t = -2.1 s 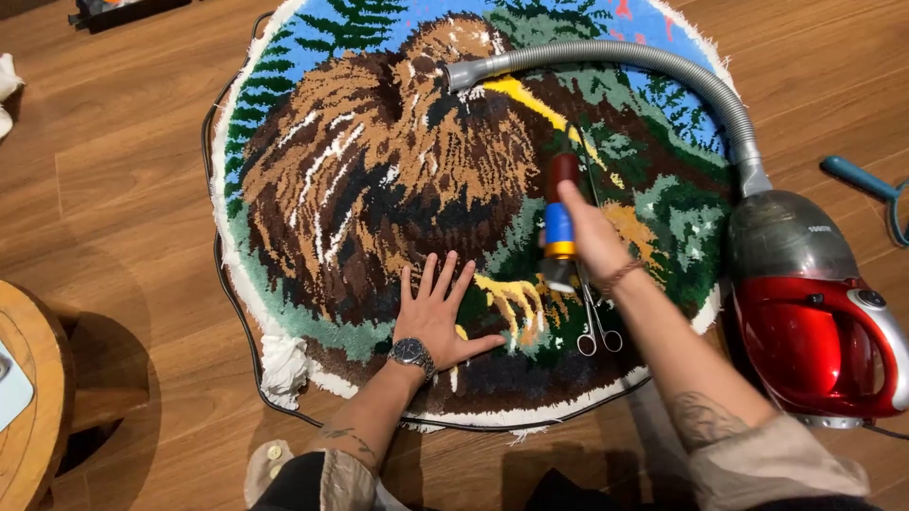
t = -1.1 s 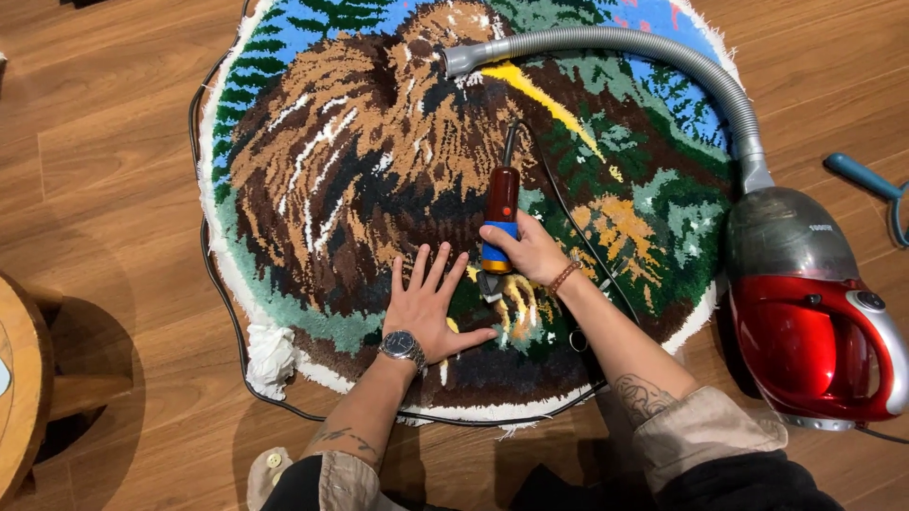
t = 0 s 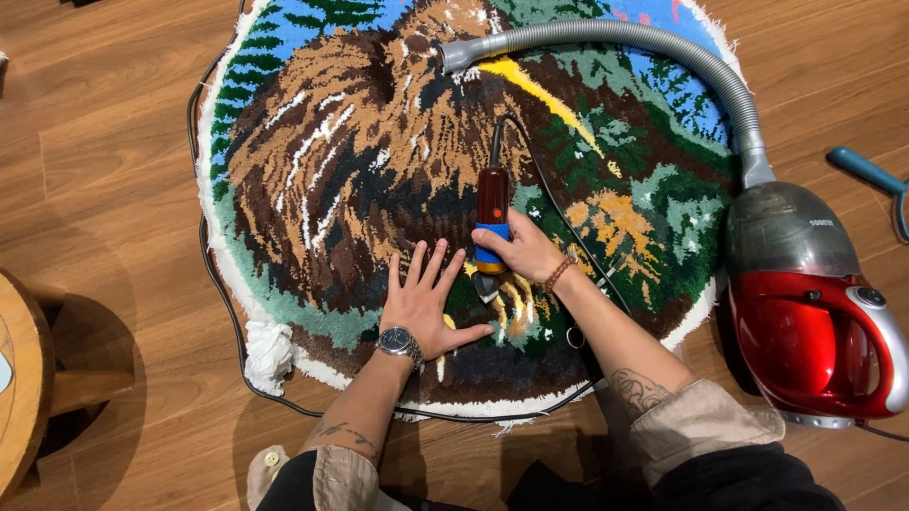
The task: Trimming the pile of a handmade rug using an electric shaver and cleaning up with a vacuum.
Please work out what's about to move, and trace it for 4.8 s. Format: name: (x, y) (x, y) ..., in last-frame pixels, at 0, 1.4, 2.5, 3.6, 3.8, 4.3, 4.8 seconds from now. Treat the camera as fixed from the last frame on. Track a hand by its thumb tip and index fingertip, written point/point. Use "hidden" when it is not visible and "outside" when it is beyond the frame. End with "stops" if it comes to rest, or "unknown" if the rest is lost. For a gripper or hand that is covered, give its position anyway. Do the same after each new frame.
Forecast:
maroon electric shaver with blue tape: (491, 233) (496, 240) (507, 245) (521, 239) (520, 241) (520, 247) (521, 251)
right hand: (477, 240)/(480, 230) (484, 251)/(487, 241) (491, 252)/(494, 242) (503, 246)/(507, 236) (503, 247)/(509, 238) (504, 253)/(510, 244) (505, 258)/(511, 251)

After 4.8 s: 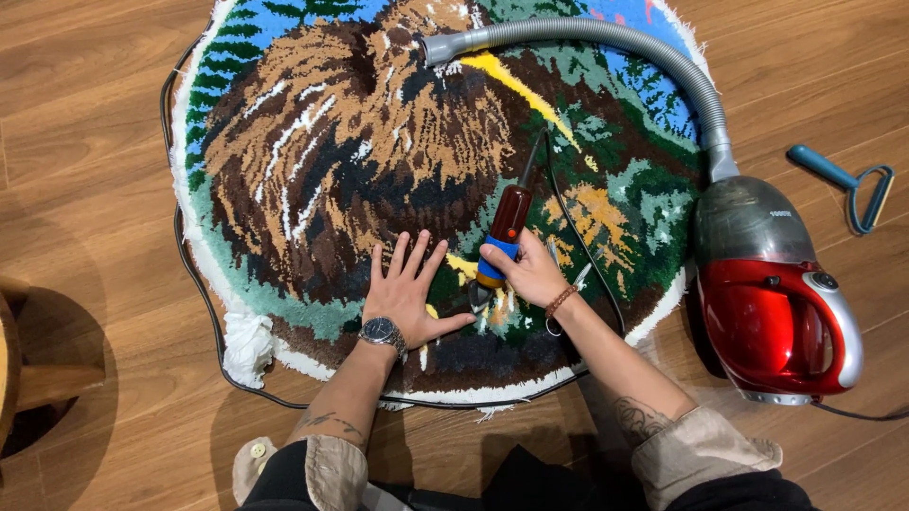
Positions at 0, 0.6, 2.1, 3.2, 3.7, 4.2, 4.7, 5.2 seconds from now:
maroon electric shaver with blue tape: (501, 244) (506, 245) (535, 238) (515, 255) (513, 257) (518, 255) (512, 263) (568, 210)
right hand: (485, 251)/(492, 245) (490, 250)/(497, 246) (514, 241)/(522, 236) (493, 280)/(508, 249) (491, 284)/(504, 251) (497, 276)/(510, 249) (493, 285)/(504, 258) (547, 213)/(566, 204)

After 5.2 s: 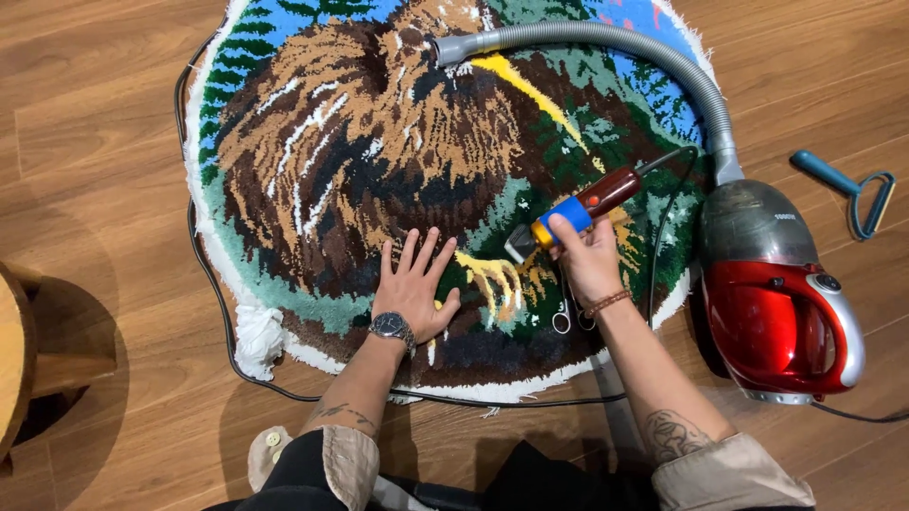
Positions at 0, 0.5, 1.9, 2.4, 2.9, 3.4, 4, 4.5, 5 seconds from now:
maroon electric shaver with blue tape: (575, 212) (538, 201) (505, 204) (506, 208) (509, 204) (507, 209) (508, 206) (506, 212) (505, 217)
right hand: (554, 214)/(573, 205) (515, 209)/(526, 199) (488, 231)/(493, 204) (490, 235)/(492, 208) (492, 231)/(496, 206) (494, 235)/(493, 211) (498, 234)/(495, 208) (500, 239)/(496, 211) (500, 245)/(496, 217)

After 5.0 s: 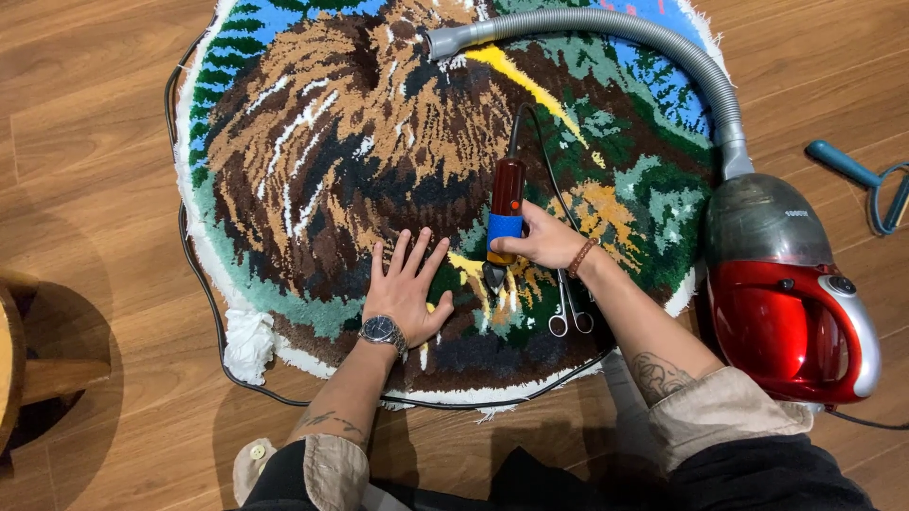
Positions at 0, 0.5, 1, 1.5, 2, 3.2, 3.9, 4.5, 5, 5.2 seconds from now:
maroon electric shaver with blue tape: (504, 220) (513, 212) (513, 220) (514, 224) (519, 224) (532, 229) stops
right hand: (499, 249)/(494, 220) (500, 242)/(499, 214) (503, 246)/(500, 221) (505, 252)/(500, 226) (506, 252)/(506, 227) (513, 254)/(521, 229) stops

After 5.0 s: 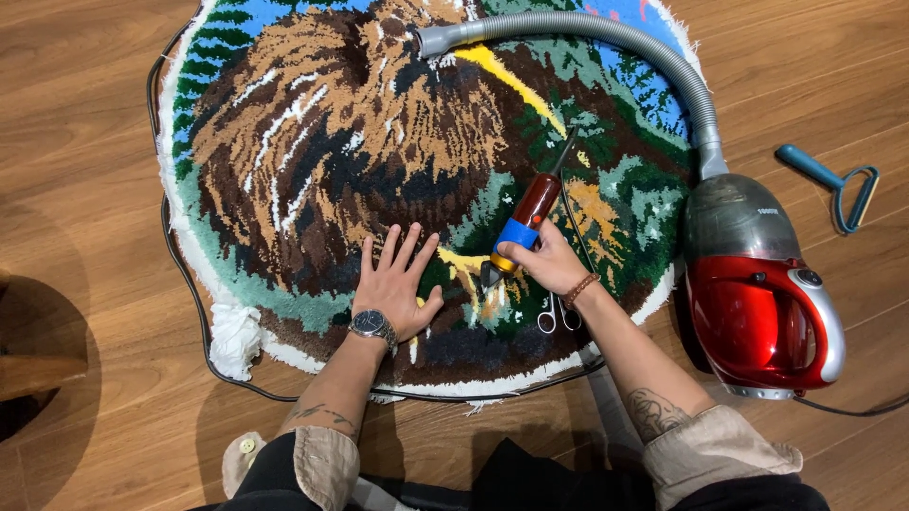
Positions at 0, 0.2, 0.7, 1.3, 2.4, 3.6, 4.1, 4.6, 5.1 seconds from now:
maroon electric shaver with blue tape: (524, 227) (520, 228) (548, 195) (546, 191) (559, 197) (594, 208) (602, 215) stops
metal tweezers: hidden hidden hidden hidden hidden (573, 267) (557, 235) (511, 240) (515, 236)
left hand: (437, 289)/(436, 235) (436, 289)/(436, 235) (437, 290)/(436, 236) (438, 289)/(437, 235) (440, 290)/(435, 234) (440, 291)/(433, 234) (454, 274)/(439, 234) (484, 236)/(455, 181) (488, 246)/(456, 178)
right hand: (502, 250)/(511, 227) (500, 254)/(508, 230) (525, 211)/(535, 198) (525, 205)/(536, 192) (569, 156)/(559, 184) (582, 231)/(602, 223) (543, 249)/(544, 234) (508, 249)/(503, 240) (510, 248)/(503, 237)

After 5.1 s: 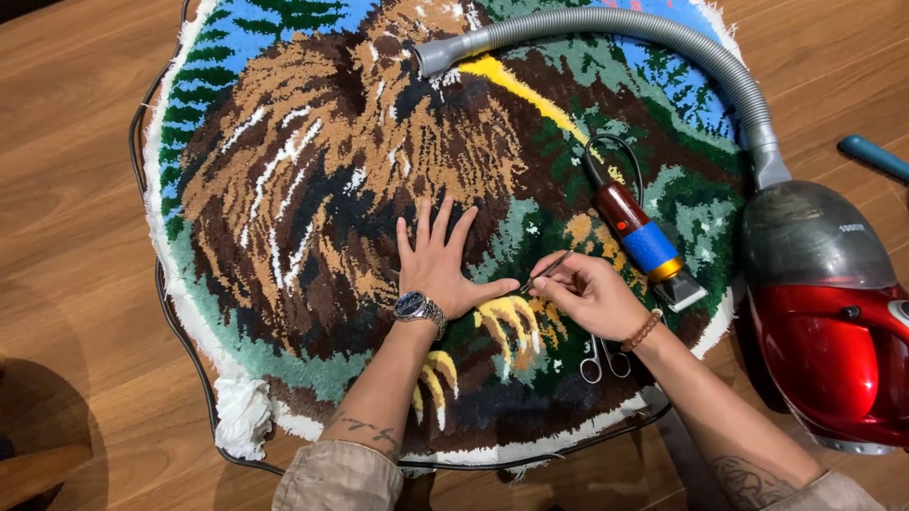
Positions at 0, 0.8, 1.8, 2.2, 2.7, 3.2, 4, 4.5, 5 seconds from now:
metal tweezers: (545, 271) (532, 276) (537, 271) (533, 274) (558, 245) (540, 269) (528, 274) (534, 272) (555, 251)
right hand: (541, 284)/(531, 273) (530, 287)/(517, 277) (532, 280)/(522, 270) (528, 288)/(519, 275) (547, 255)/(542, 242) (538, 280)/(526, 268) (525, 284)/(520, 277) (531, 285)/(524, 273) (543, 264)/(538, 252)

